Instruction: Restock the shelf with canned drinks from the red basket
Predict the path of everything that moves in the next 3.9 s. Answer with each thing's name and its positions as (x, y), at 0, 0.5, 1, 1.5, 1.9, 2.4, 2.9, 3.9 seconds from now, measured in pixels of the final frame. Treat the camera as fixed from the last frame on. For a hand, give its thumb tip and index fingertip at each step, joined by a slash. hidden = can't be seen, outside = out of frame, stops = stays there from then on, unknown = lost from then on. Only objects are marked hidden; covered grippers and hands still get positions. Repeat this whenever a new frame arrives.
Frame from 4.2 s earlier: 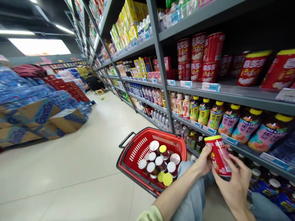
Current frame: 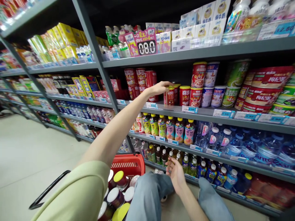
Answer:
left hand: (168, 91)/(174, 85) (178, 92)/(170, 87) (177, 94)/(174, 88) (176, 97)/(173, 87) (179, 96)/(174, 87) (176, 94)/(171, 86) (176, 94)/(170, 86) (175, 96)/(171, 96)

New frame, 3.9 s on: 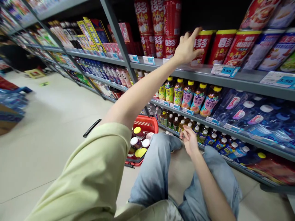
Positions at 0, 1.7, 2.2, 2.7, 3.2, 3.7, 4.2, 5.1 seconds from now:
wide red can with silver pull-tab lid: hidden (127, 126) (136, 124) (149, 122) (173, 118) (205, 120) (194, 123) (197, 131)
left hand: (203, 48)/(196, 51) (131, 131)/(128, 125) unknown
right hand: (184, 128)/(184, 127) (169, 131)/(169, 133) (174, 130)/(172, 130) (178, 128)/(176, 128) (175, 129)/(177, 120) (205, 125)/(205, 123) (201, 126)/(193, 131) (204, 129)/(193, 129)

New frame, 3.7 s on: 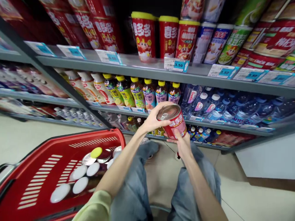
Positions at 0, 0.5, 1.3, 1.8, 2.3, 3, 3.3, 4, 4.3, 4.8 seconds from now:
wide red can with silver pull-tab lid: (172, 122) (160, 127) (166, 134) (168, 137) (168, 136) (166, 131) (165, 132) (167, 128) (159, 130) (158, 134)
left hand: (170, 124)/(172, 104) (150, 107)/(160, 109) (160, 114)/(166, 118) unknown
right hand: (173, 128)/(173, 124) (169, 129)/(163, 137) (175, 130)/(164, 133) (173, 133)/(167, 133) (176, 133)/(169, 132) (177, 133)/(172, 131) (174, 132)/(162, 132) unknown

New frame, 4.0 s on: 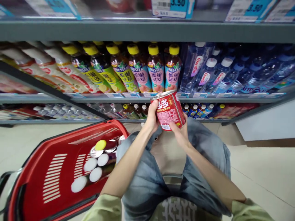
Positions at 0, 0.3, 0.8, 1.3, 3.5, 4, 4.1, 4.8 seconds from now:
wide red can with silver pull-tab lid: (170, 110) (161, 115) (160, 119) (158, 119) hidden hidden hidden (137, 133)
left hand: (155, 100)/(164, 96) (135, 95)/(155, 90) (139, 97)/(153, 91) (127, 95)/(148, 89) unknown

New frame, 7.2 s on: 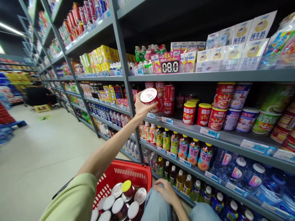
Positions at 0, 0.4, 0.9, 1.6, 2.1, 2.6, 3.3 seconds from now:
wide red can with silver pull-tab lid: (151, 101) (152, 102) (151, 106) (152, 107) (148, 106) (144, 105) (144, 106)
left hand: (156, 103)/(142, 92) (156, 103)/(145, 94) (156, 105)/(147, 97) (157, 110)/(146, 100) (153, 109)/(141, 100) (149, 108)/(137, 99) (144, 108)/(145, 100)

